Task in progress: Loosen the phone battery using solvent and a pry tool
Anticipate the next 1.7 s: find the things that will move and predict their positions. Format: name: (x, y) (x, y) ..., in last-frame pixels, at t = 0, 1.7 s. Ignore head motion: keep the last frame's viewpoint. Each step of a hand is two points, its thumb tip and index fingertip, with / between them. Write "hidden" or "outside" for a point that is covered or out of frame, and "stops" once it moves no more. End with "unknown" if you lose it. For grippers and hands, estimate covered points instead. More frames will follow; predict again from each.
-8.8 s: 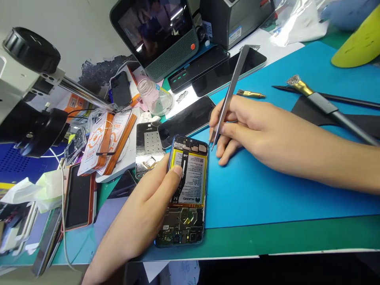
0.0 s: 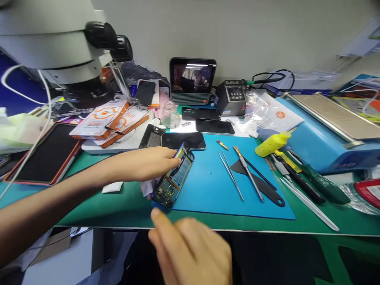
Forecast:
left hand: (177, 171)/(172, 167) (182, 154)/(178, 168)
right hand: (161, 227)/(160, 210) (239, 165)/(243, 159)

